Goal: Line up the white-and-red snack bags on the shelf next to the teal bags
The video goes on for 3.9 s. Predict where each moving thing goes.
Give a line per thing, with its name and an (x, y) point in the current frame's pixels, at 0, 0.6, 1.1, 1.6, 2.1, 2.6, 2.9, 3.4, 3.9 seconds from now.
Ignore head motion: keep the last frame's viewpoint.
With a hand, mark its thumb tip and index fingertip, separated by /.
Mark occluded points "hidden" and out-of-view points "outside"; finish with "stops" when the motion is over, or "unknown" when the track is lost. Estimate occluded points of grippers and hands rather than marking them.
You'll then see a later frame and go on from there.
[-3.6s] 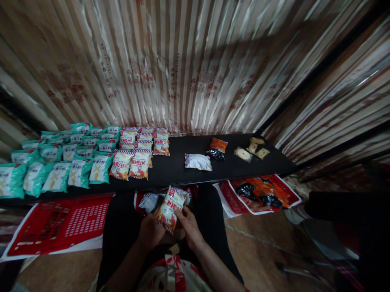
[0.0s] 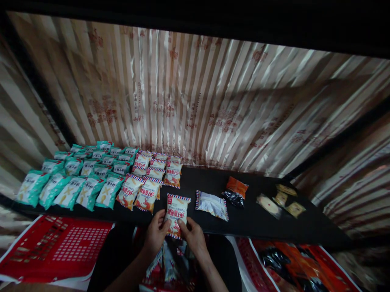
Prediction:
white-and-red snack bag: (176, 215) (176, 205) (175, 197) (175, 189) (173, 184) stops
left hand: (171, 220)/(167, 212) (166, 220)/(168, 209) (167, 215)/(169, 202) (169, 211)/(170, 197) (170, 208)/(170, 193) (170, 208)/(169, 193) (170, 210)/(170, 194) (170, 217)/(173, 204) (168, 236)/(176, 225)

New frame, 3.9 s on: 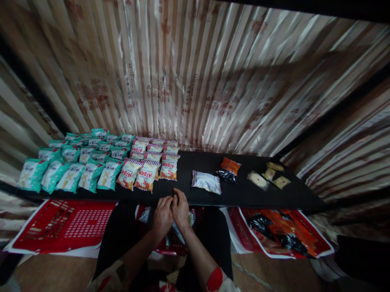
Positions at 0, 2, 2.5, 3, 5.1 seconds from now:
white-and-red snack bag: hidden hidden hidden (173, 217) (174, 231)
right hand: (177, 197)/(173, 190) (172, 206)/(168, 200) (168, 210)/(164, 213) (165, 228)/(160, 230) (180, 228)/(178, 231)

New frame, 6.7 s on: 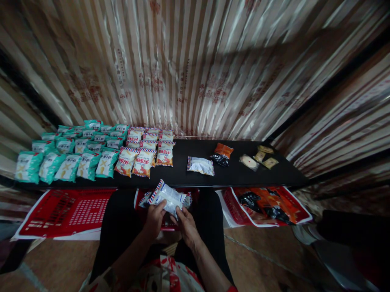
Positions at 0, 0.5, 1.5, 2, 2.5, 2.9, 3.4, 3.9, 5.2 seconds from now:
white-and-red snack bag: (170, 199) (172, 198) (168, 211) (166, 209) (165, 209) (164, 208) (168, 203) (172, 197) (170, 177)
left hand: (166, 200)/(167, 199) (165, 205)/(157, 192) (154, 217)/(167, 208) (151, 216)/(164, 206) (158, 211)/(164, 202) (162, 208)/(164, 197) (162, 198)/(159, 187) (166, 202)/(166, 196) (162, 188)/(162, 181)
right hand: (178, 207)/(176, 205) (183, 201)/(182, 200) (177, 204)/(177, 207) (175, 204)/(172, 200) (167, 214)/(166, 201) (171, 208)/(168, 203) (174, 201)/(171, 199) (179, 195)/(172, 197) (171, 186)/(170, 182)

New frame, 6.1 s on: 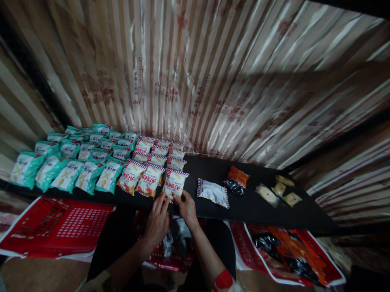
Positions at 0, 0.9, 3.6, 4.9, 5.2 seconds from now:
white-and-red snack bag: hidden hidden (159, 227) (167, 241) (167, 243)
left hand: (165, 213)/(170, 198) (163, 211)/(170, 197) (152, 228)/(152, 222) unknown
right hand: (176, 195)/(176, 190) (177, 191)/(179, 183) (163, 236)/(159, 237) (176, 237)/(178, 236) (177, 238)/(177, 236)

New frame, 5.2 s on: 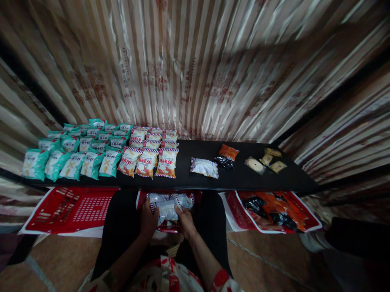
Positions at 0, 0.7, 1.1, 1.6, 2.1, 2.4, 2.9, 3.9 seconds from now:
white-and-red snack bag: (167, 211) (171, 212) (171, 213) (170, 213) (167, 211) (168, 212) (168, 209) (172, 201)
left hand: (155, 207)/(154, 199) (165, 222)/(172, 209) (163, 223)/(172, 211) (157, 223)/(171, 209) (163, 213)/(170, 205) (165, 210)/(170, 204) (165, 208)/(167, 198) (168, 203)/(167, 195)
right hand: (175, 206)/(176, 206) (177, 203)/(176, 206) (178, 203)/(176, 208) (177, 203)/(176, 205) (172, 206)/(168, 202) (167, 219)/(167, 204) (168, 213)/(167, 208) (178, 201)/(173, 198)

